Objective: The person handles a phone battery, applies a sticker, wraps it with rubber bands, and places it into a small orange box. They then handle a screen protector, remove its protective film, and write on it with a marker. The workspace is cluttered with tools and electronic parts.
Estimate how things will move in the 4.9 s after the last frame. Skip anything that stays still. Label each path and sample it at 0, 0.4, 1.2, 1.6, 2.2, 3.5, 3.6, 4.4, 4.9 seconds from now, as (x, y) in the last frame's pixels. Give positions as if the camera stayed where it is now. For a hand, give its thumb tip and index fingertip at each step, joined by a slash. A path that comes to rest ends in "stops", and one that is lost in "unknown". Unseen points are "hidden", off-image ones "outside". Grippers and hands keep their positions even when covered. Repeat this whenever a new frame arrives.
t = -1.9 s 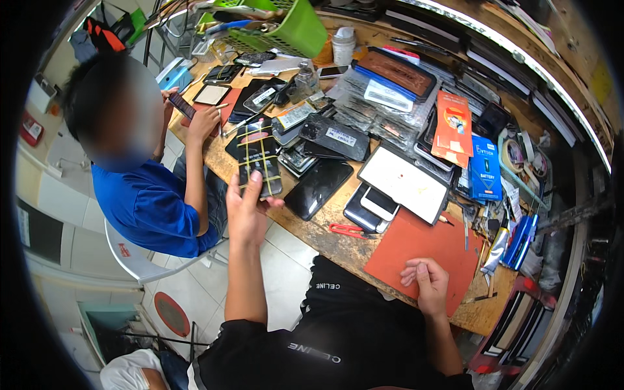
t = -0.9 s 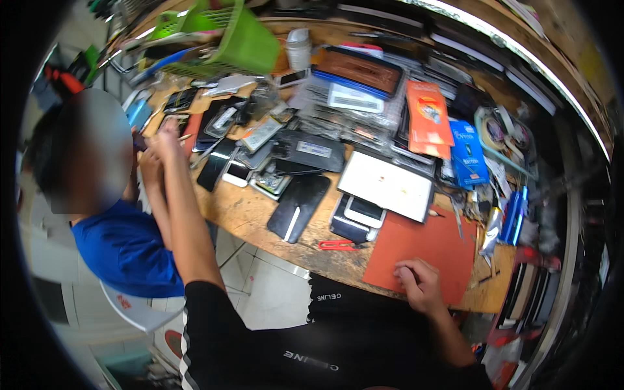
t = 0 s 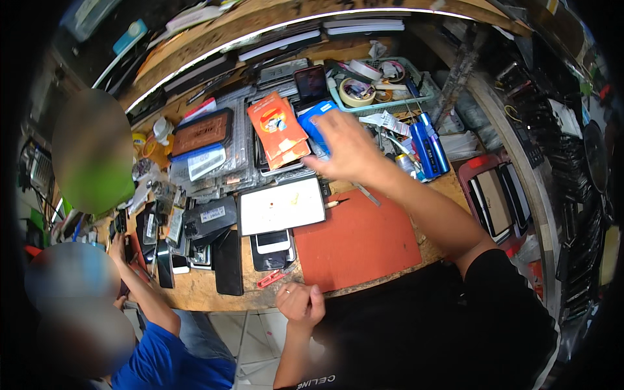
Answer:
orange bubble pouch: (276, 124) (272, 119) (332, 246) (234, 261) (325, 233) (310, 220) (310, 220) (380, 191) (409, 194)
orange bubble pouch: (288, 153) hidden hidden hidden hidden (285, 232) (284, 232) (287, 250) (327, 232)
small piece of tape: hidden hidden hidden hidden hidden hidden hidden (324, 269) (358, 276)
left hand: (315, 284)/(315, 292) (332, 272)/(331, 278) (304, 238)/(332, 217) (190, 257)/(207, 224) (355, 248)/(266, 194) (266, 200)/(289, 188) (266, 199)/(290, 188) (241, 232)/(266, 204) (285, 200)/(312, 190)
right hand: (305, 158)/(318, 118) (272, 159)/(288, 128) (351, 268)/(352, 263) (375, 286)/(372, 283) (342, 271)/(338, 209) (351, 262)/(346, 239) (351, 261)/(346, 240) (414, 197)/(407, 186) (366, 255)/(351, 250)

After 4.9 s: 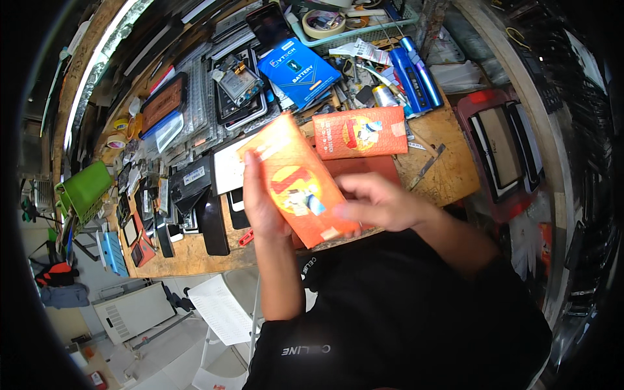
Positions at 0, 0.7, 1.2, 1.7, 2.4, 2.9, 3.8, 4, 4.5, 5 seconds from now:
orange bubble pouch: (297, 182) (356, 159) (348, 162) (360, 152) (351, 127) (328, 142) (340, 174) (327, 186) stops
red thread snips: (247, 237) (247, 237) (247, 237) (247, 237) (247, 237) (247, 237) (256, 229) (254, 231) (266, 249) (376, 231)
small piece of tape: (330, 233) hidden hidden hidden hidden (309, 182) (349, 224) (335, 226) (339, 220) (339, 220)
left hand: (243, 155)/(275, 138) (311, 179)/(260, 160) (316, 180)/(268, 154) (315, 181)/(260, 154) (302, 183)/(248, 159) (320, 192)/(273, 148) (258, 231)/(245, 219) (256, 243)/(243, 232) (262, 258)/(257, 250) (358, 254)/(350, 242)
right hand: (335, 209)/(321, 202) (328, 183)/(325, 162) (332, 184)/(328, 171) (332, 185)/(326, 160) (342, 157)/(332, 155) (340, 166)/(328, 168) (358, 202)/(352, 200) (351, 214)/(351, 213) (366, 230)/(367, 218) (367, 228)/(361, 218)

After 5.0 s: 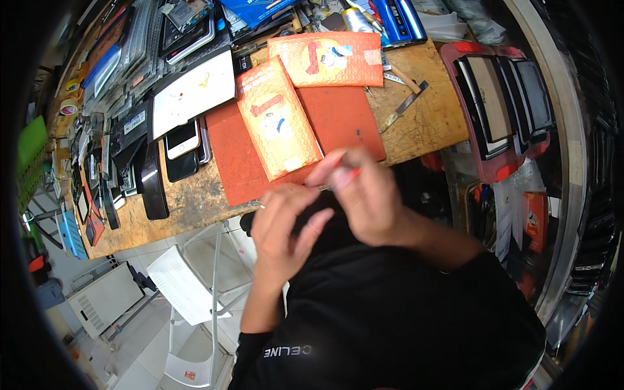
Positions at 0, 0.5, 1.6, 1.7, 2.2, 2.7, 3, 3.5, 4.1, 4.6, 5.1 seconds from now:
orange bubble pouch: (278, 119) (262, 116) (278, 163) (270, 164) (274, 165) (260, 149) (285, 133) (295, 126) stops
red thread snips: (343, 176) (316, 157) (343, 101) stops
flat metal blade tool: (404, 106) (404, 106) (404, 106) (404, 106) (404, 106) (388, 122) (397, 128) (332, 143) (330, 141) (329, 140) (335, 135)
small piece of tape: (293, 164) (275, 168) hidden hidden hidden hidden hidden hidden hidden hidden hidden
left hand: (320, 212)/(309, 195) (279, 182)/(257, 153) (222, 177)/(220, 167) (220, 175)/(220, 165) (228, 167)/(232, 149) (252, 195)/(225, 149) (309, 176)/(250, 146) (279, 187)/(276, 172) (287, 194)/(284, 178) (283, 193)/(282, 178) (276, 188)/(283, 175)
right hand: (332, 174)/(324, 161) (304, 165)/(300, 142) (308, 185)/(301, 141) (303, 202)/(290, 152) (304, 204)/(286, 164) (397, 121)/(398, 112) (412, 130)/(414, 121) (321, 137)/(328, 126) (318, 135)/(327, 121) (318, 132)/(326, 124) (324, 131)/(333, 119)

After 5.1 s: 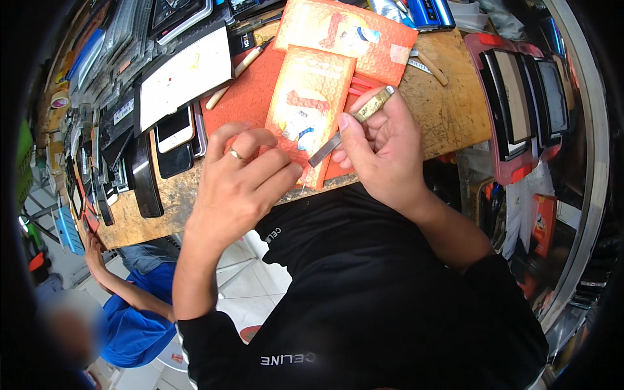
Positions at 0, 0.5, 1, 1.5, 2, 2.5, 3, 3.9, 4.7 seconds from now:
orange bubble pouch: (309, 113) (307, 115) (304, 119) (297, 121) (295, 113) (306, 81) (331, 50) (310, 84) (278, 143)
flat metal blade tool: (351, 126) (349, 126) (385, 137) (361, 125) (335, 124) (354, 76) (391, 98) (378, 126) (413, 125)
small piece of tape: hidden hidden hidden hidden hidden (296, 151) (256, 136) (139, 196) hidden
left hand: (283, 185)/(291, 170) (272, 178)/(275, 167) (277, 187)/(286, 175) (277, 195)/(286, 187) (296, 199)/(296, 182) (288, 173)/(287, 169) (277, 148)/(238, 148) (167, 193)/(162, 190) (178, 171)/(176, 172)
right hand: (340, 121)/(351, 108) (338, 122)/(349, 110) (360, 148)/(358, 123) (321, 139)/(320, 123) (302, 143)/(305, 106) (312, 97)/(304, 56) (364, 52)/(353, 31) (333, 120)/(336, 52) (392, 129)/(397, 105)

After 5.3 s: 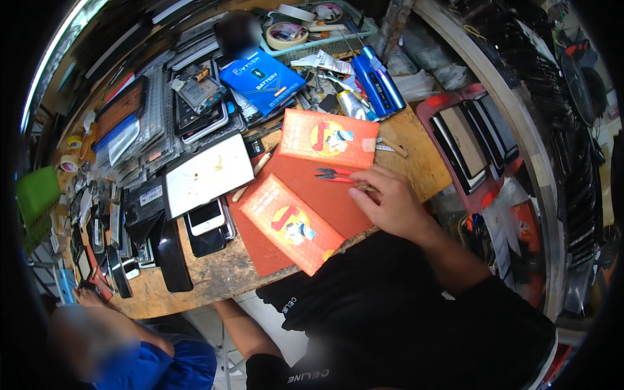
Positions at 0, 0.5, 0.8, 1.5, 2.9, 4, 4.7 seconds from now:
orange bubble pouch: (329, 138) (329, 138) (328, 138) (287, 216) (300, 223) (299, 221) (329, 214)
flat metal blade tool: (365, 186) (379, 180) (375, 193) (365, 225) (331, 213) (368, 160) (370, 157)
small piece of tape: (369, 144) (369, 144) (369, 145) (303, 256) (321, 264) hidden (180, 316)
left hand: (194, 261)/(189, 262) (190, 264)/(183, 266) (185, 263)/(178, 266) (204, 313)/(197, 313) (325, 275)/(307, 249) (323, 271)/(318, 263) (179, 323)/(178, 319)
right hand: (353, 192)/(354, 180) (367, 182)/(369, 173) (366, 157)/(379, 117) (339, 235)/(338, 230) (324, 218)/(317, 209) (355, 176)/(344, 149) (306, 188)/(300, 178)

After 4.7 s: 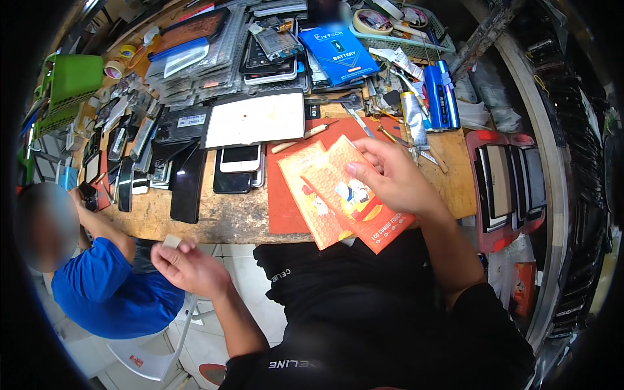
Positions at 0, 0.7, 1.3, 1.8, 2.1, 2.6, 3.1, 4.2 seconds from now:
orange bubble pouch: (359, 195) (362, 204) (312, 181) (354, 191) (296, 179) (251, 141) (211, 199) (185, 183)
orange bubble pouch: (310, 195) (310, 195) (310, 195) (310, 195) (310, 195) (310, 195) (316, 181) (199, 181)
phone screen with gold back: hidden hidden hidden (397, 180) (415, 150) (397, 137) (415, 143) (415, 143)
left hand: (168, 249)/(167, 245) (202, 201)/(204, 200) (327, 198)/(272, 135) (330, 216)/(342, 153) (278, 220)/(270, 150) (246, 183)/(235, 128) (239, 211)/(231, 188) (137, 216)/(174, 125)
right hand: (348, 162)/(344, 151) (369, 178)/(371, 150) (340, 180)/(333, 150) (389, 191)/(395, 193) (444, 148)/(430, 147) (418, 163)/(432, 137) (324, 230)/(341, 179) (405, 171)/(404, 157)

